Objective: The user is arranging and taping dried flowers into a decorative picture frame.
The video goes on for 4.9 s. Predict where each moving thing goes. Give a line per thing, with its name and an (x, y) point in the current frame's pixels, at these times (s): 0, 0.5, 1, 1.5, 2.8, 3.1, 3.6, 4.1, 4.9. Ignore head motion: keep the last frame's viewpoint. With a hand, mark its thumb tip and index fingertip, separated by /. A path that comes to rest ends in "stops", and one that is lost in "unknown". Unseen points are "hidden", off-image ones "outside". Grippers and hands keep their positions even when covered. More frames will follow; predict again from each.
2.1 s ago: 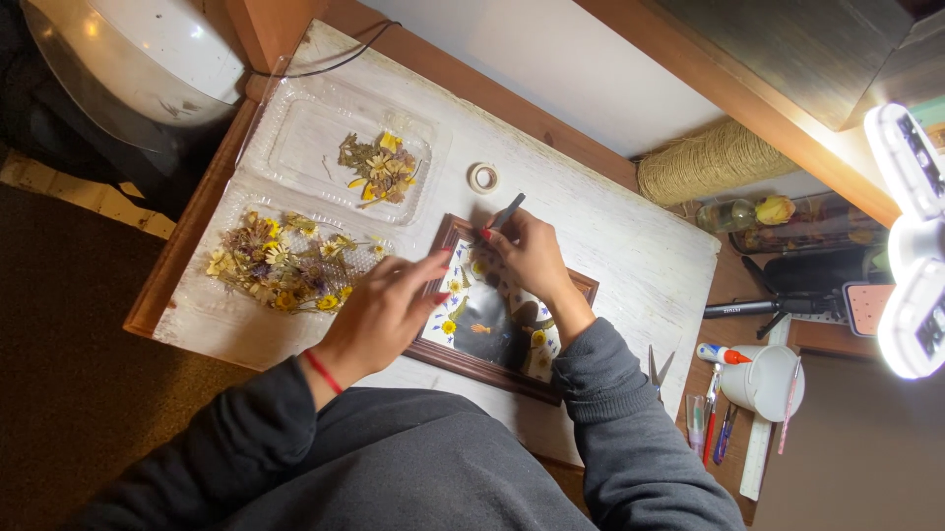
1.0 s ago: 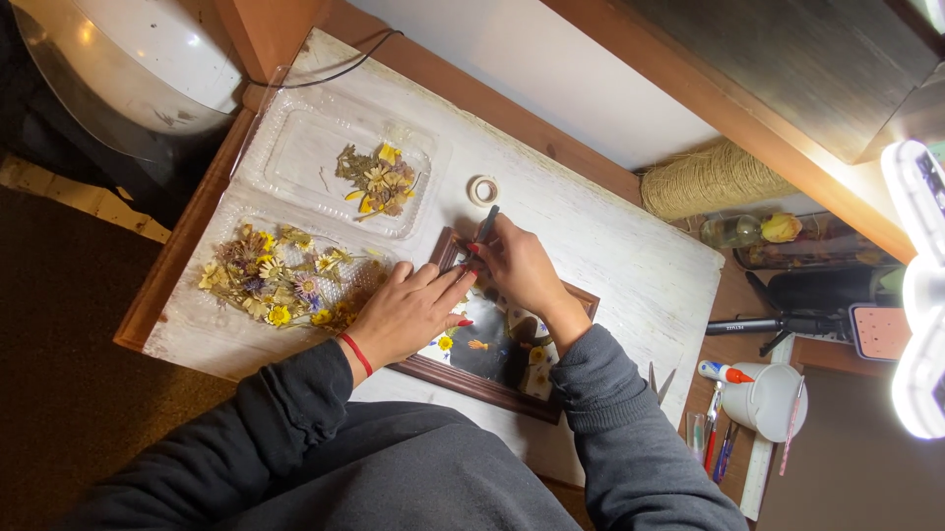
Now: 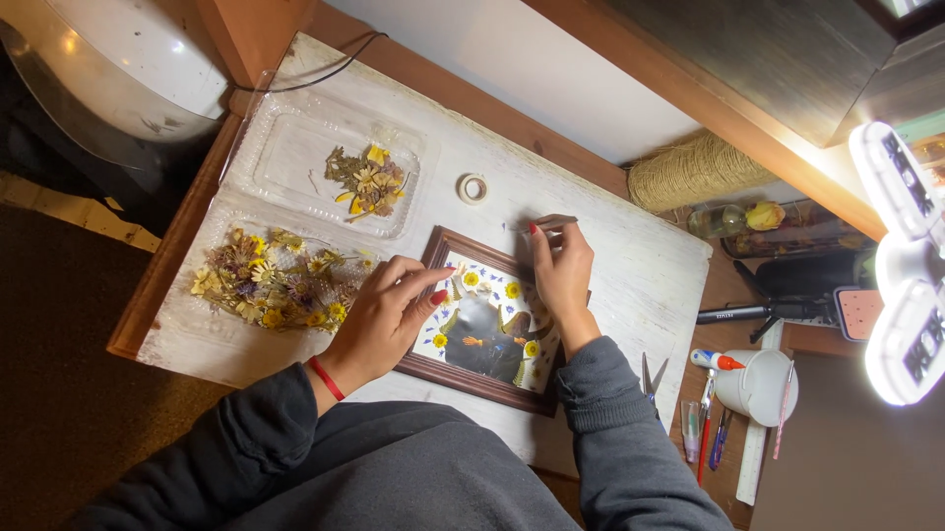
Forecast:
metal tweezers: (552, 223) (540, 273) (548, 276) (551, 276) (560, 281) (562, 282) (558, 289) (558, 296) (544, 311)
left hand: (441, 300)/(450, 272) (422, 274)/(473, 266) (427, 277)/(480, 266) (425, 276)/(480, 266) (421, 274)/(486, 272) (418, 271)/(483, 272) (401, 257)/(487, 281) (397, 246)/(492, 299) (393, 250)/(491, 300)
right hand: (533, 230)/(541, 228) (519, 277)/(519, 268) (527, 278)/(526, 271) (527, 278)/(527, 271) (527, 281)/(538, 276) (531, 281)/(540, 275) (530, 289)/(535, 281) (531, 299)/(535, 290) (519, 306)/(524, 302)

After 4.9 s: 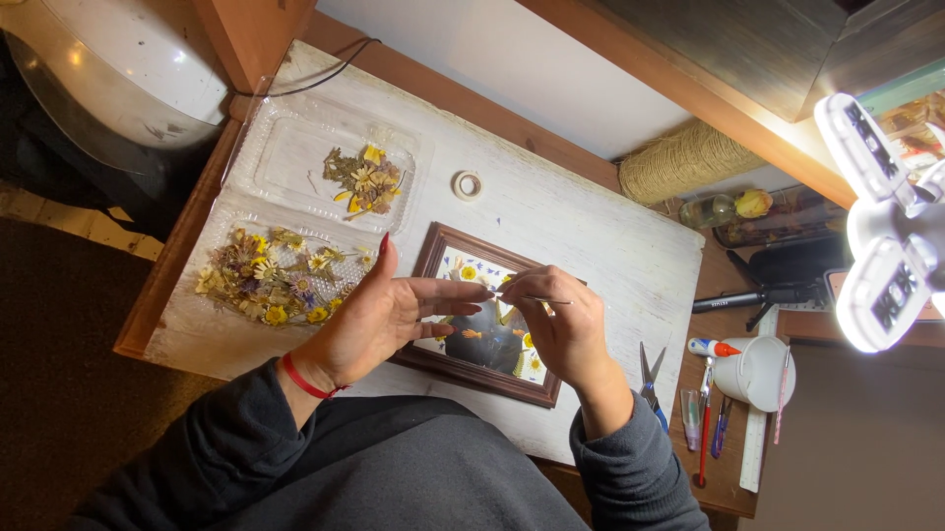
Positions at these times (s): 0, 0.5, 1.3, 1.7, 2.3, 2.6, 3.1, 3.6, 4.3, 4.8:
metal tweezers: (534, 299) (539, 277) (521, 265) (510, 262) (505, 258) stops
left hand: (383, 241)/(482, 290) (391, 251)/(478, 291) (419, 285)/(424, 275) (429, 280)/(430, 275) (430, 269)/(440, 258) stops
right hand: (509, 296)/(514, 291) (510, 287)/(516, 281) (499, 267)/(502, 264) (486, 259)/(495, 259) (482, 257)/(491, 259) stops

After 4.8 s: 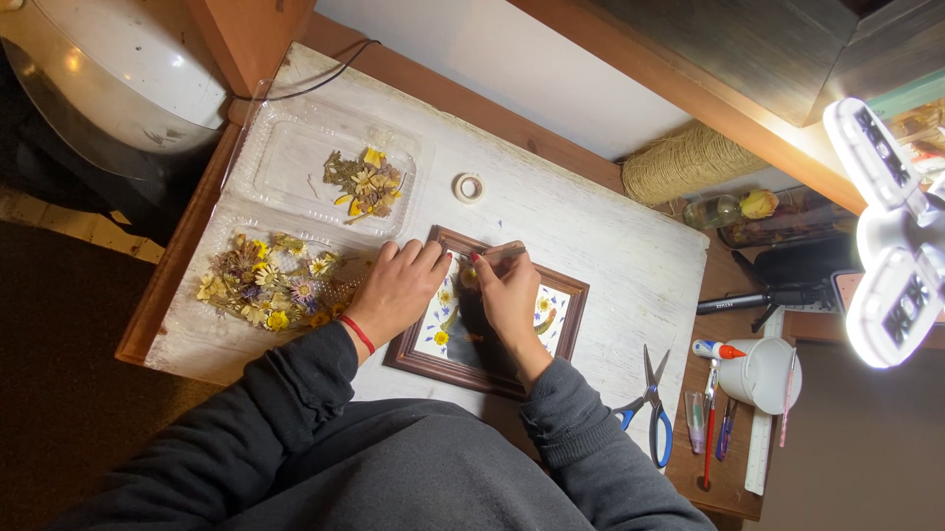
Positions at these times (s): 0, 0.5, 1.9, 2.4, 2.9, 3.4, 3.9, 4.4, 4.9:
metal tweezers: (498, 257) (503, 253) (537, 212) (533, 218) (525, 221) (532, 222) (518, 222) (547, 213) (539, 212)
left hand: (431, 274)/(442, 255) (429, 276)/(442, 256) (433, 280)/(428, 249) (429, 290)/(426, 263) (428, 294)/(422, 266) (427, 297)/(424, 270) (419, 299)/(418, 271) stops
right hand: (477, 256)/(488, 258) (480, 254)/(490, 253) (519, 219)/(528, 217) (517, 226)/(527, 223) (508, 227)/(521, 225) (515, 225)/(529, 225) (503, 225)/(514, 225) (526, 217)/(535, 218) (519, 221)/(527, 217)

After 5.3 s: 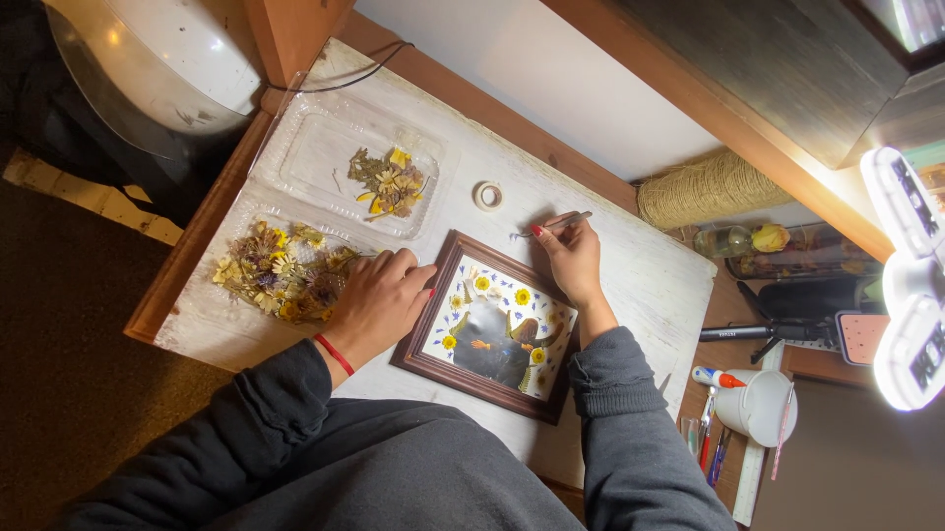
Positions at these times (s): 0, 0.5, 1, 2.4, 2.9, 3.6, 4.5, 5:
metal tweezers: (561, 223) (519, 232) (503, 238) (501, 238) (501, 239) (502, 241) (498, 231) (493, 236)
left hand: (429, 296)/(430, 270) (431, 296)/(434, 276) (449, 303)/(457, 274) (460, 307)/(462, 271) (461, 307)/(463, 264) (461, 302)/(459, 264) (452, 312)/(455, 281) (449, 312)/(453, 283)
right hand: (540, 230)/(548, 228) (499, 246)/(505, 238) (487, 249)/(496, 242) (485, 251)/(492, 244) (485, 252)/(494, 244) (486, 252)/(494, 245) (483, 249)/(494, 230) (479, 255)/(491, 239)

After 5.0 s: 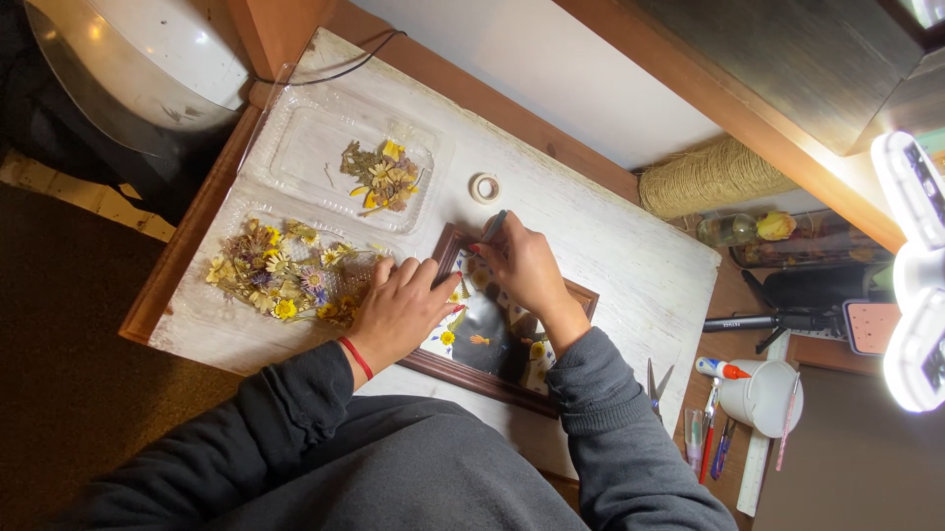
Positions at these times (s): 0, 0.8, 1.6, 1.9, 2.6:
metal tweezers: (493, 229) (499, 243) (508, 238) stops
left hand: (450, 307)/(454, 276) (451, 300)/(456, 272) (455, 295)/(460, 261) (455, 293)/(460, 260) (445, 279)/(463, 260)
right hand: (479, 248)/(491, 232) (481, 253)/(499, 247) stops

